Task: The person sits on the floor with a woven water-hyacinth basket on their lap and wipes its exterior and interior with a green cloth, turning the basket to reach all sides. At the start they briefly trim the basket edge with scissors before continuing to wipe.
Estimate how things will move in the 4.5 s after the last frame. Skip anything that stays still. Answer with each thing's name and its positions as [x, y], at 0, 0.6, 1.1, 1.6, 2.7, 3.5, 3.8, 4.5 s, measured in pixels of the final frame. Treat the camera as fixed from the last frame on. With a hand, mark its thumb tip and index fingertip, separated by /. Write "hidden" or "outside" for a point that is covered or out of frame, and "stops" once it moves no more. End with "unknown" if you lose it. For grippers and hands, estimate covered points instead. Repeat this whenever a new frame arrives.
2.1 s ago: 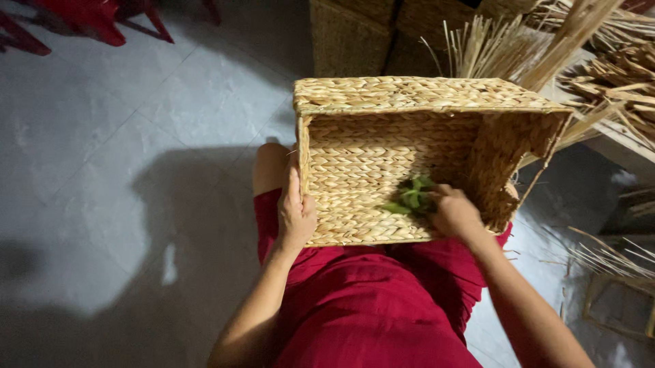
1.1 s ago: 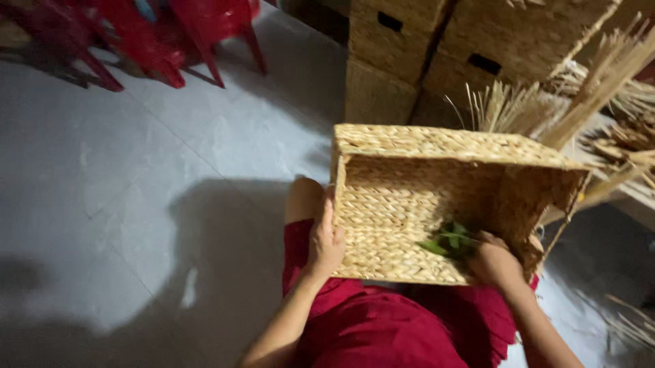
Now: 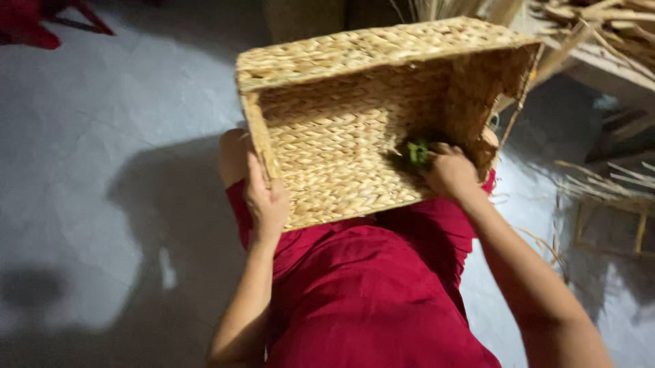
rectangular woven water-hyacinth basket: [381, 121] [376, 118] [382, 119] [379, 117] [376, 120] [392, 114] [395, 110] [392, 108]
green cloth: [420, 154] [326, 187] [416, 139] [281, 125] [321, 115] [371, 95] [300, 109] [421, 107]
left hand: [271, 178]/[254, 151] [263, 184]/[244, 152] [266, 178]/[245, 142] [263, 179]/[243, 134] [263, 178]/[243, 135] [274, 174]/[255, 132] [275, 169]/[256, 127] [281, 163]/[259, 121]
right hand: [417, 170]/[422, 158] [344, 209]/[340, 187] [409, 149]/[412, 142] [310, 124]/[287, 108] [307, 126]/[283, 108] [358, 113]/[352, 87] [310, 147]/[285, 128] [421, 126]/[413, 110]

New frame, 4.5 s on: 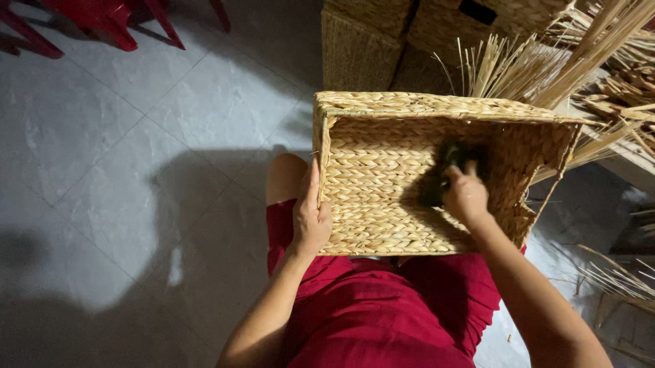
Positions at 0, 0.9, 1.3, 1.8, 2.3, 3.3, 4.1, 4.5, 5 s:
rectangular woven water-hyacinth basket: [435, 172] [440, 171] [438, 171] [432, 175] [444, 170] [429, 155] [433, 165] [443, 173] [431, 172]
green cloth: [453, 172] [404, 177] [428, 188] [338, 184] [432, 159] [402, 147] [396, 142] [422, 147] [394, 163]
left hand: [320, 199]/[312, 159] [317, 198]/[310, 157] [317, 203]/[311, 160] [308, 201]/[303, 164] [323, 200]/[314, 156] [331, 181]/[325, 137] [327, 185]/[322, 141] [324, 204]/[317, 161] [315, 199]/[307, 161]
right hand: [451, 189]/[446, 173] [420, 196]/[411, 183] [437, 200]/[444, 185] [332, 208]/[323, 193] [470, 134]/[468, 135] [416, 132]/[417, 109] [350, 141]/[354, 125] [433, 160]/[415, 140] [394, 176]/[410, 148]

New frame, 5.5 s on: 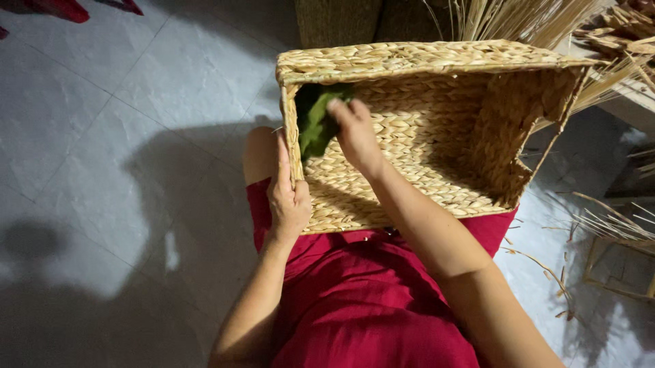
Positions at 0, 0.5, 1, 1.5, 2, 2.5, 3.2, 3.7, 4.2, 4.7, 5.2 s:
rectangular woven water-hyacinth basket: [425, 135] [422, 135] [417, 134] [429, 130] [433, 128] [437, 123] [431, 129] stops
green cloth: [319, 118] [310, 158] [309, 114] [326, 133] [329, 153] [327, 105] [328, 105] [327, 149] [320, 112] [324, 143] [320, 111]
left hand: [294, 178]/[280, 136] [298, 177]/[279, 137] [301, 170]/[280, 138] [310, 160]/[288, 129] stops
right hand: [329, 105]/[330, 106] [310, 170]/[313, 157] [303, 120]/[307, 129] [329, 137]/[322, 135] [322, 168]/[313, 168] [323, 126]/[312, 125] [327, 112]/[317, 105] [322, 163]/[316, 169] [308, 109]/[297, 116] [319, 159]/[316, 161] [309, 103]/[304, 110]

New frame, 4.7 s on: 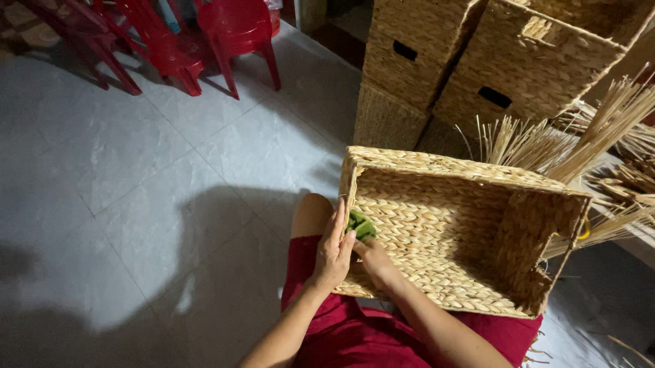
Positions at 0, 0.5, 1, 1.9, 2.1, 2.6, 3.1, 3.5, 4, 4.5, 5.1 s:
rectangular woven water-hyacinth basket: [455, 231] [456, 231] [455, 232] [458, 233] [452, 235] [442, 233] [441, 230] [449, 229] [449, 227] [452, 213] [407, 218]
green cloth: [360, 227] [363, 200] [357, 240] [360, 236] [369, 205] [345, 246] [506, 221] [478, 239] [470, 239] [450, 253] [387, 283]
left hand: [352, 230]/[340, 200] [351, 234]/[339, 203] [349, 235]/[339, 205] [354, 232]/[341, 202] [349, 237]/[335, 207] [345, 238]/[330, 206] [342, 230]/[334, 194] [342, 230]/[339, 191] [343, 230]/[341, 196] [358, 181]/[380, 138] [412, 125]/[453, 99]
right hand: [353, 240]/[349, 242] [356, 192]/[350, 196] [350, 253]/[350, 250] [358, 252]/[356, 253] [367, 207]/[360, 208] [340, 265]/[344, 267] [494, 237]/[505, 238] [481, 247]/[483, 246] [484, 256]/[484, 248] [466, 277]/[466, 261] [388, 310]/[401, 304]

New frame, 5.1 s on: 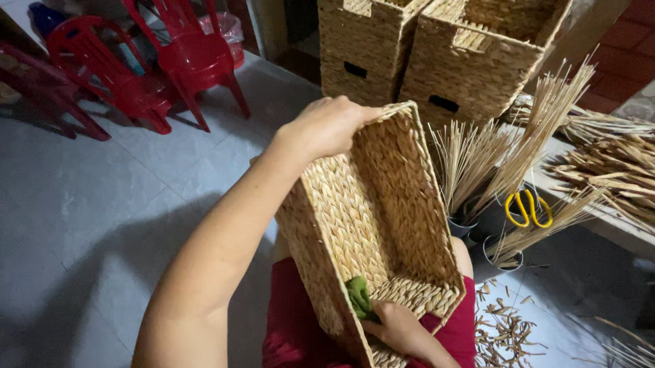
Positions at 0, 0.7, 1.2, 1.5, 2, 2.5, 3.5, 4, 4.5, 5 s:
rectangular woven water-hyacinth basket: [363, 230] [377, 225] [383, 226] [375, 224] [399, 221] [395, 223] [402, 224] [392, 219] [397, 206] [382, 212]
green cloth: [359, 297] [360, 294] [338, 283] [353, 283] [350, 289] [386, 277] [374, 279] [363, 300] [330, 324] [379, 334]
left hand: [347, 140]/[382, 111] [320, 198]/[298, 142] [310, 190]/[284, 147] [310, 231]/[282, 198] [328, 260]/[315, 226] [323, 261]/[307, 227] [328, 257]/[314, 223] [320, 255]/[305, 218] [322, 243]/[306, 209] [319, 249]/[301, 214]
right hand: [362, 326]/[376, 318] [361, 311]/[371, 297] [335, 304]/[342, 283] [379, 302]/[382, 283] [343, 301]/[342, 283] [402, 293]/[404, 283] [384, 291]/[388, 280] [384, 316]/[379, 284] [351, 352]/[335, 334] [406, 360]/[381, 332]

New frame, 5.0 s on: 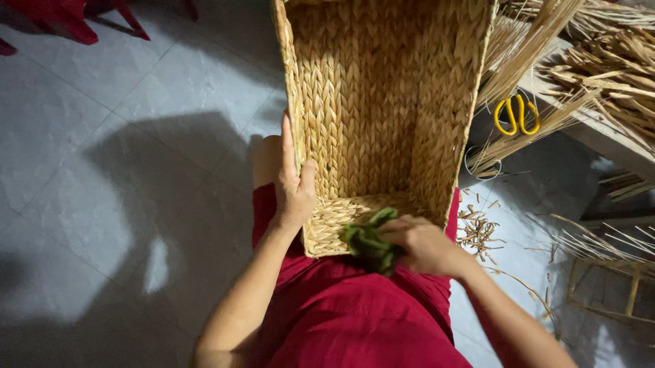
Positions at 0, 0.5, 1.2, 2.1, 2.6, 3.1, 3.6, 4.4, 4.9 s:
rectangular woven water-hyacinth basket: [379, 112] [374, 113] [368, 120] [360, 121] [361, 122] [365, 120] [363, 117] [388, 101] [387, 166]
green cloth: [372, 241] [362, 229] [330, 83] [362, 72] [359, 170] [321, 80] [331, 174] [366, 165] [366, 202]
left hand: [306, 161]/[283, 119] [305, 163]/[277, 121] [299, 182]/[277, 139] [295, 184]/[274, 140] [298, 185]/[276, 142] [298, 181]/[275, 139] [306, 189]/[280, 158] [299, 149]/[324, 119] [305, 155]/[346, 141]
right hand: [398, 261]/[374, 239] [386, 235]/[384, 215] [318, 108]/[328, 70] [365, 69]/[378, 27] [374, 177]/[372, 159] [320, 102]/[316, 68] [355, 195]/[339, 176] [380, 164]/[380, 148] [372, 205]/[384, 192]

